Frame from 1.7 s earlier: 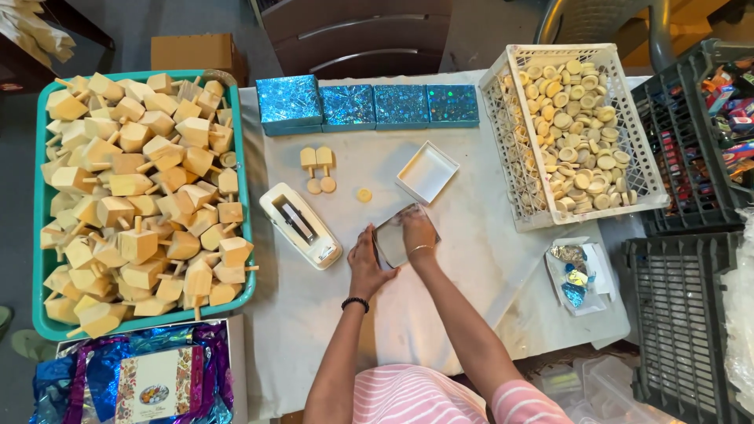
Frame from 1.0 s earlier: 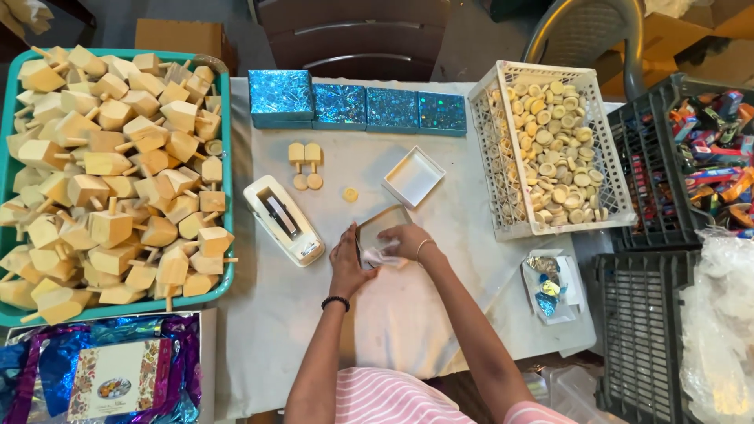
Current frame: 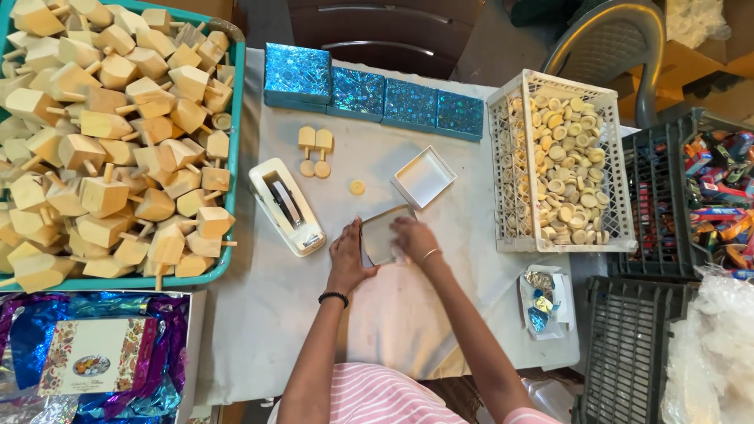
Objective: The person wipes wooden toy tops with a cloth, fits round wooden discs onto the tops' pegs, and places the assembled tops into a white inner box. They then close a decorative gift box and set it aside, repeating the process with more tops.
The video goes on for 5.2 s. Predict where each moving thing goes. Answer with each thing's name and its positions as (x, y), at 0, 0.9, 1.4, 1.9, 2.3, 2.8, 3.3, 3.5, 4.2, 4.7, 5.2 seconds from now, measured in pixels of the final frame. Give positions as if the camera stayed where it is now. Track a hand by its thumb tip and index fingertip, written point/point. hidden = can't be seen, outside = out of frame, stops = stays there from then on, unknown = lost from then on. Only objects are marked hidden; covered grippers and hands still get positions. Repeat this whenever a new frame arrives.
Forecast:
pale pink cloth: (399, 245) (408, 221) (416, 229) (419, 248) (390, 245) (406, 212) (426, 242) (416, 227) (424, 232) (374, 222) (366, 235)
left hand: (379, 269)/(357, 218) (377, 268)/(361, 220) (384, 260)/(378, 245) (383, 273)/(354, 230) (375, 274)/(360, 224) (379, 280)/(362, 229) (379, 277)/(362, 229) (379, 278)/(362, 228) (379, 277)/(363, 229) (381, 277)/(364, 227) (382, 275)/(350, 220)
right hand: (399, 236)/(393, 229) (401, 236)/(393, 220) (429, 229)/(423, 216) (432, 238)/(433, 226) (374, 271)/(387, 243) (385, 245)/(395, 216) (422, 254)/(430, 236) (422, 232)/(423, 219) (427, 236)/(427, 223) (381, 227)/(369, 219) (371, 244)/(361, 238)

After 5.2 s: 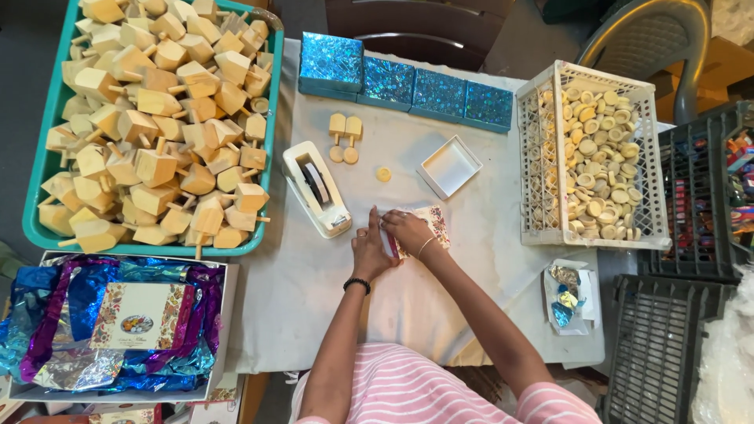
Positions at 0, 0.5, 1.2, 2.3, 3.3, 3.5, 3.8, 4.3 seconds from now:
floral gift box lid: (416, 232) (419, 229) (419, 230) (474, 189) stops
white inner box: (449, 166) (449, 166) (449, 166) (449, 166) (436, 208) (428, 223) (424, 214) (420, 220)
pale pink cloth: (388, 224) (399, 253) (411, 261) (474, 277) (470, 271) (456, 252) (412, 228) (453, 211)
left hand: (401, 265)/(372, 208) (397, 264)/(383, 209) (399, 261)/(389, 211) (467, 231)/(439, 187) (417, 216)/(413, 218) (420, 238)/(400, 221) (408, 233)/(399, 223) (410, 240)/(398, 226)
right hand: (392, 233)/(382, 227) (409, 259)/(400, 253) (425, 253)/(427, 249) (484, 282)/(486, 276) (479, 272)/(481, 266) (464, 252)/(470, 245) (411, 241)/(404, 229) (463, 205)/(464, 196)

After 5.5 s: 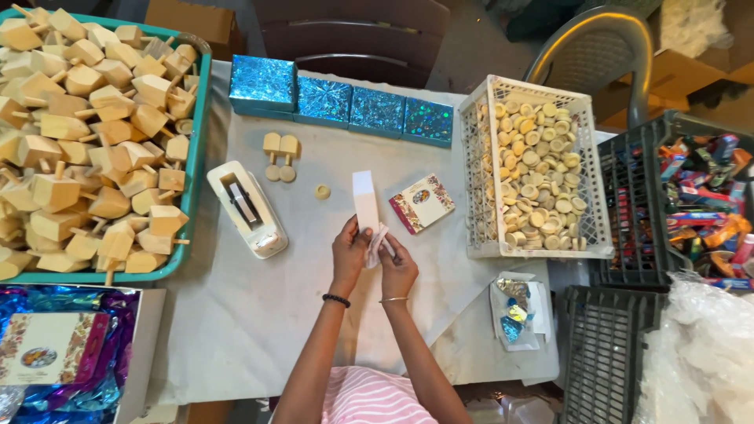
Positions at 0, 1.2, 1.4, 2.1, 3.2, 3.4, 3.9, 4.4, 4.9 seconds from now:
white inner box: (365, 205) (359, 240) stops
pale pink cloth: (377, 245) (361, 242) (360, 239) (343, 244) (340, 239) (342, 247) (345, 256) (344, 234) (370, 227)
left hand: (370, 229)/(368, 215) (341, 282)/(318, 225) (358, 281)/(326, 227) (355, 278)/(328, 228) stops
right hand: (380, 248)/(387, 234) (363, 246)/(366, 229) (359, 246)/(360, 235) (339, 238)/(338, 232) (339, 235)/(335, 232) (345, 249)/(341, 246) (351, 263)/(345, 265) (346, 251)/(337, 238) (364, 237)/(364, 229)

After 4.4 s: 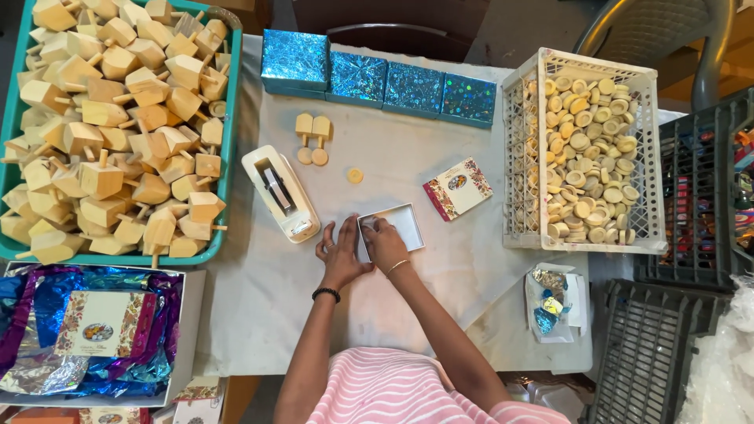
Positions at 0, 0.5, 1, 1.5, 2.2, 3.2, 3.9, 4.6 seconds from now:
pale pink cloth: (370, 224) (396, 216) (403, 234) (411, 252) (473, 263) (470, 262) stops
wooden toy top: (304, 124) (304, 124) (304, 124) (304, 124) (304, 124) (377, 166) (386, 199) (395, 231)
wooden toy top: (322, 126) (322, 126) (322, 126) (322, 126) (322, 126) (385, 159) (411, 229) (415, 229)
left hand: (374, 270)/(355, 217) (375, 268)/(355, 217) (376, 266)/(353, 217) (377, 266)/(355, 216) (413, 175)/(411, 161) (389, 175)/(370, 157) (406, 242)/(401, 219) (397, 234)/(393, 221)
right hand: (371, 241)/(363, 227) (390, 226)/(389, 218) (391, 241)/(391, 243) (421, 246)/(415, 245) (487, 268)/(489, 260) (480, 266)/(484, 257) stops

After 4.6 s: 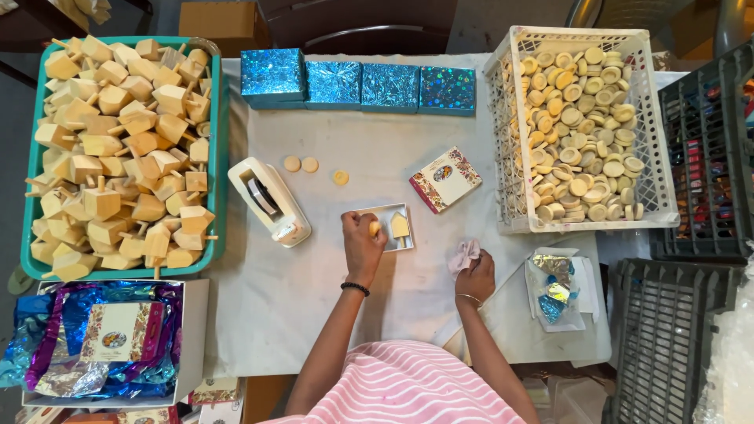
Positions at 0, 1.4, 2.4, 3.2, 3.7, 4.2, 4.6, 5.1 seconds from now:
white inner box: (382, 228) (382, 228) (381, 224) (381, 169) (378, 159) stops
pale pink cloth: (464, 254) (466, 254) (464, 255) (464, 260) (474, 245) (483, 244) (424, 265) (429, 278)
wooden toy top: (373, 228) (361, 227) (361, 221) (364, 166) (359, 162) stops
wooden toy top: (399, 226) (399, 226) (397, 223) (397, 168) (395, 158) stops
left hand: (379, 232)/(373, 219) (370, 225)/(349, 222) (370, 227)/(359, 213) (372, 177)/(354, 160) (328, 312)/(329, 304) (177, 238)/(180, 245) (95, 150)/(81, 142) (111, 136)/(96, 112)
right hand: (476, 258)/(481, 250) (476, 257)/(481, 250) (475, 259)/(479, 250) (474, 263)/(480, 254) (484, 243)/(492, 237) (479, 235)/(481, 236) (437, 257)/(435, 252) (429, 272)/(438, 262)

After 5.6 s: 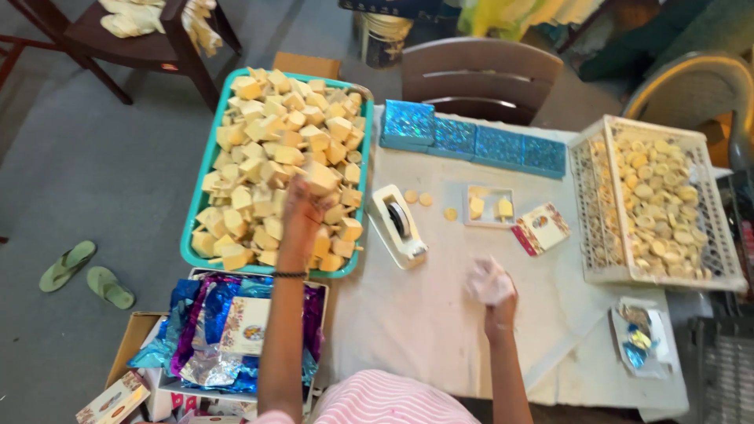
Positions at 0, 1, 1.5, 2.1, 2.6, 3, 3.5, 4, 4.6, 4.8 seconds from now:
pale pink cloth: (488, 281) (500, 307) (493, 295) (474, 308) (469, 315) stops
wooden toy top: (319, 179) (497, 309) (496, 301) (480, 261) (476, 215) (473, 215) (472, 216) (475, 216) (478, 216) hidden
left hand: (303, 184)/(307, 170) (503, 325)/(504, 298) (501, 318)/(506, 297) (480, 270)/(479, 249) (476, 228)/(479, 208) (466, 225)/(471, 205) (469, 226)/(469, 208) (484, 229)/(484, 211) stops
right hand: (500, 276)/(489, 261) (507, 287)/(490, 291) (503, 278)/(481, 278) (489, 298)/(472, 294) (477, 309)/(474, 305) stops

